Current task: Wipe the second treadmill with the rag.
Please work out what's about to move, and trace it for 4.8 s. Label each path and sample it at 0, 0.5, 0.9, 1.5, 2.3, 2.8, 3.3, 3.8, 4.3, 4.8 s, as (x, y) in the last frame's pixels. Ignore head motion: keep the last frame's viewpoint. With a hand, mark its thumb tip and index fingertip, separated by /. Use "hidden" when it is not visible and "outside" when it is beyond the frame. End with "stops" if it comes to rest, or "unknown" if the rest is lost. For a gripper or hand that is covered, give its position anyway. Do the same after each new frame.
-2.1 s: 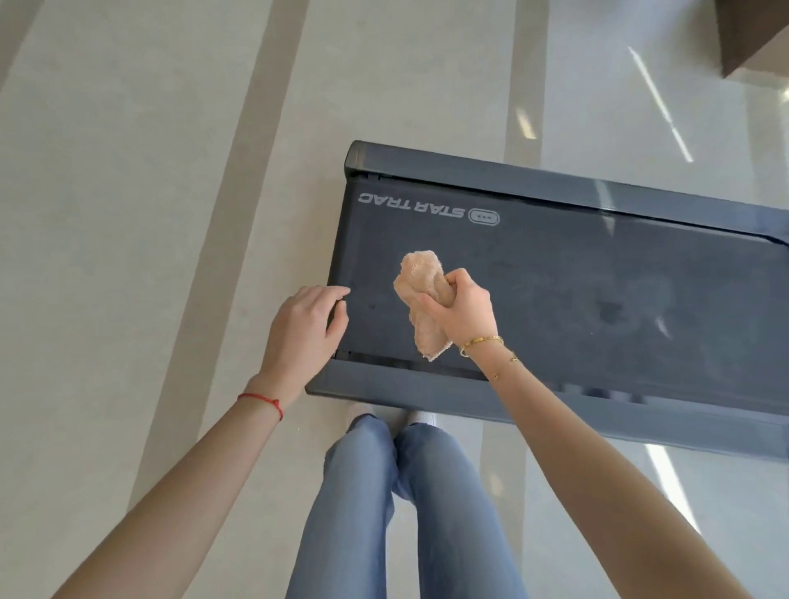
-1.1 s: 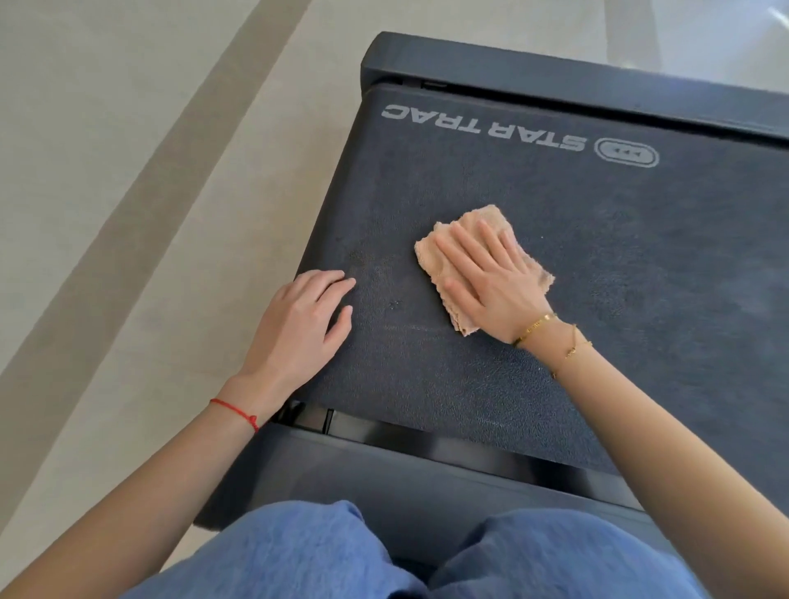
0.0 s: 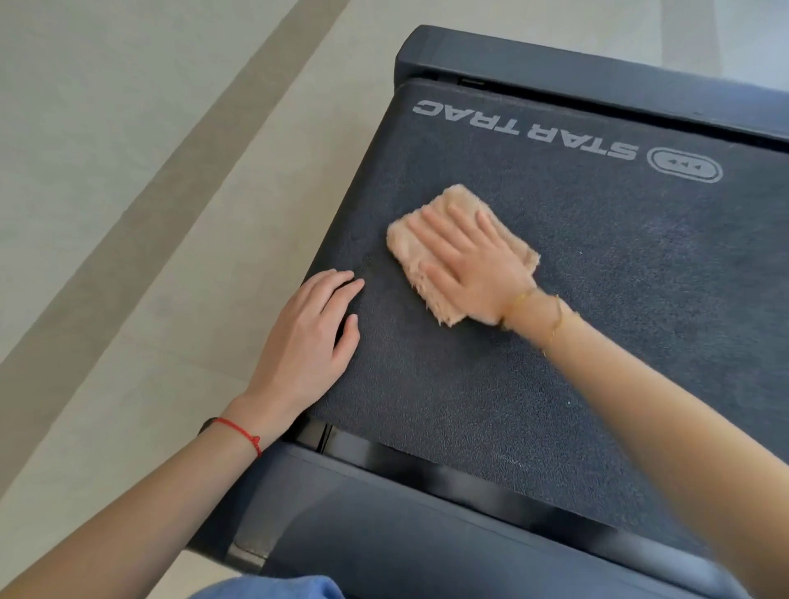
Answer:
beige rag: (459, 253) (474, 177) (411, 144) (475, 193) (578, 278) (618, 295) (620, 255) (491, 137) (626, 152) (599, 191)
left hand: (348, 315)/(354, 284) (391, 273)/(389, 232) (393, 273)/(391, 233) (394, 275)/(392, 233) (393, 276)/(392, 234) (450, 254)/(451, 215) (456, 249)/(456, 209) stops
right hand: (429, 258)/(419, 215) (443, 175)/(442, 141) (378, 145)/(373, 119) (448, 200)/(439, 162) (539, 272)/(545, 229) (580, 286)/(585, 244) (584, 247)/(592, 208) (461, 134)/(463, 108) (588, 137)/(605, 113) (563, 185)/(566, 152)

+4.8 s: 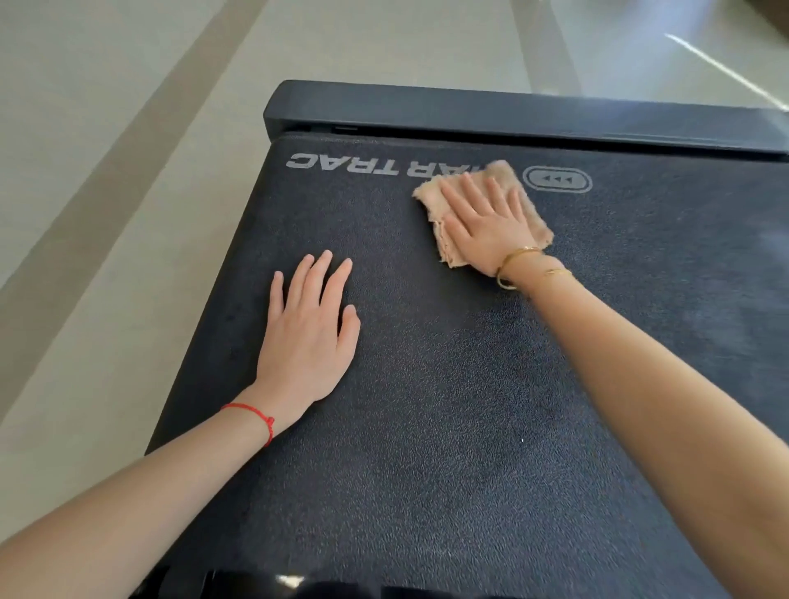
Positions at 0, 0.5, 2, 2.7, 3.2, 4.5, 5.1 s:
beige rag: (482, 215) (402, 380) (347, 341) (427, 399) (484, 329) (528, 432) (617, 353)
left hand: (348, 306)/(342, 263) (265, 387)/(260, 338) (186, 476)/(169, 418) (308, 368)/(306, 322) (309, 370)/(305, 324) (369, 347)/(368, 300) (432, 314)/(426, 270)
right hand: (446, 216)/(443, 182) (367, 404)/(341, 352) (310, 363)/(293, 312) (385, 422)/(369, 361) (438, 337)/(432, 289) (479, 437)/(473, 376) (573, 348)/(571, 301)

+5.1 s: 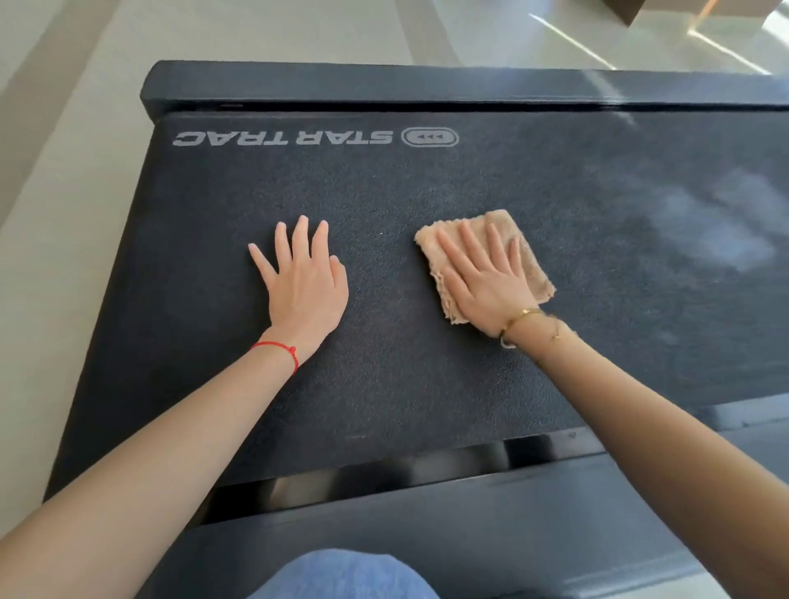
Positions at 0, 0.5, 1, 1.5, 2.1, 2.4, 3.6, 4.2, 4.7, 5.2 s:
beige rag: (482, 266) (456, 196) (457, 236) (378, 170) (373, 157) (413, 180) (428, 210) (456, 273) (468, 270) (495, 272)
right hand: (449, 268)/(444, 231) (425, 200)/(417, 170) (432, 246)/(413, 212) (344, 174)/(336, 149) (339, 159)/(331, 135) (386, 186)/(370, 159) (401, 225)/(380, 195) (431, 292)/(405, 255) (440, 284)/(420, 248) (464, 282)/(449, 244)

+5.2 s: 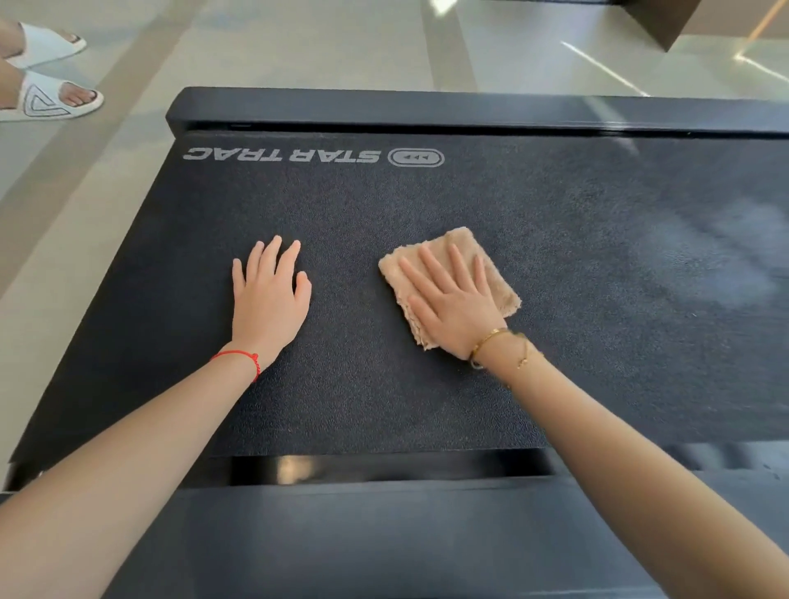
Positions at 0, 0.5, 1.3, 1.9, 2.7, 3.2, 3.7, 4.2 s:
beige rag: (448, 287) (487, 305) (489, 240) (476, 217) (487, 163) (447, 238) (467, 297) (512, 310)
left hand: (298, 272)/(290, 241) (322, 279)/(317, 246) (358, 261)/(353, 229) stops
right hand: (415, 294)/(406, 256) (458, 313)/(449, 273) (455, 237)/(453, 210) (449, 217)/(443, 190) (456, 162)/(456, 141) (420, 248)/(407, 217) (439, 310)/(423, 272) (478, 317)/(470, 275)

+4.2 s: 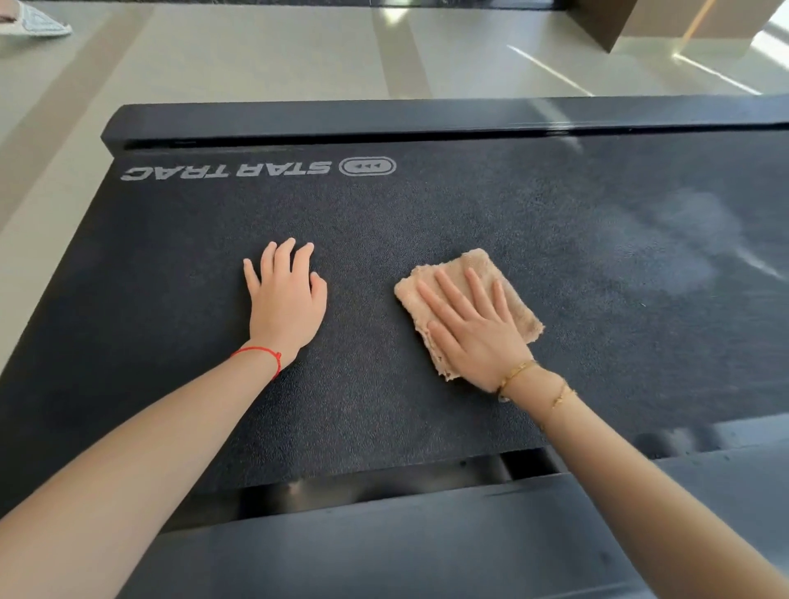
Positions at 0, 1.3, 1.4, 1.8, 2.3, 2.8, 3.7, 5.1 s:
beige rag: (467, 312) (508, 314) (488, 327) (504, 270) (453, 229) (417, 169) (496, 314) (536, 393)
left hand: (310, 273)/(305, 245) (365, 270)/(361, 241) (366, 265)/(362, 236) (370, 267)/(362, 234) (370, 269)/(361, 237) (368, 269)/(360, 239) (370, 268)/(362, 240) (390, 284)/(378, 253)
right hand: (434, 322)/(423, 280) (473, 314)/(471, 277) (452, 335)/(445, 295) (479, 277)/(466, 245) (431, 238)/(415, 211) (389, 168)/(385, 151) (482, 334)/(454, 299) (524, 436)/(489, 387)

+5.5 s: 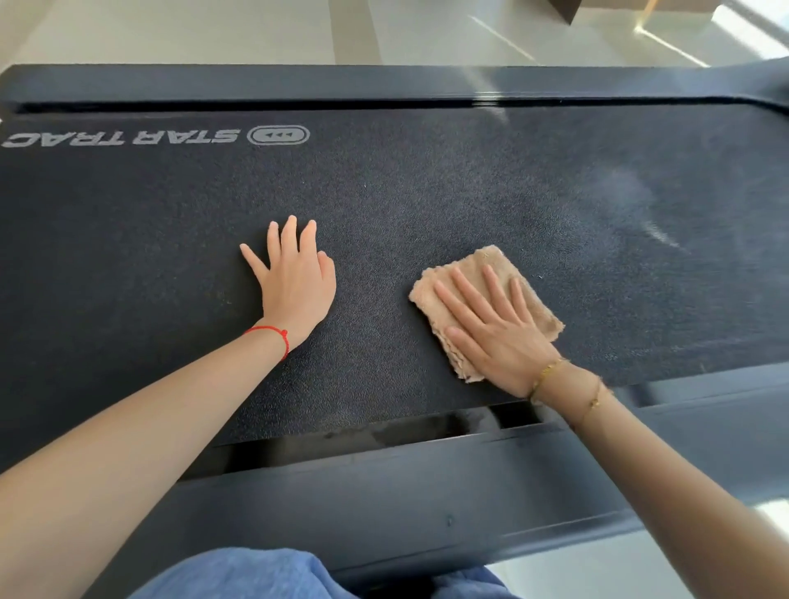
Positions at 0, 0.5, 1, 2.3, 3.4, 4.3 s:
beige rag: (485, 311) (489, 282) (482, 275) (426, 139) (502, 210) (516, 321)
left hand: (317, 253)/(309, 220) (352, 239)/(345, 206) (371, 227)/(361, 197) (377, 229)/(359, 203) (377, 229)/(361, 203) (389, 238)/(374, 208)
right hand: (451, 327)/(443, 280) (459, 291)/(453, 250) (460, 291)/(444, 253) (403, 144)/(391, 123) (479, 224)/(462, 191) (504, 349)/(473, 310)

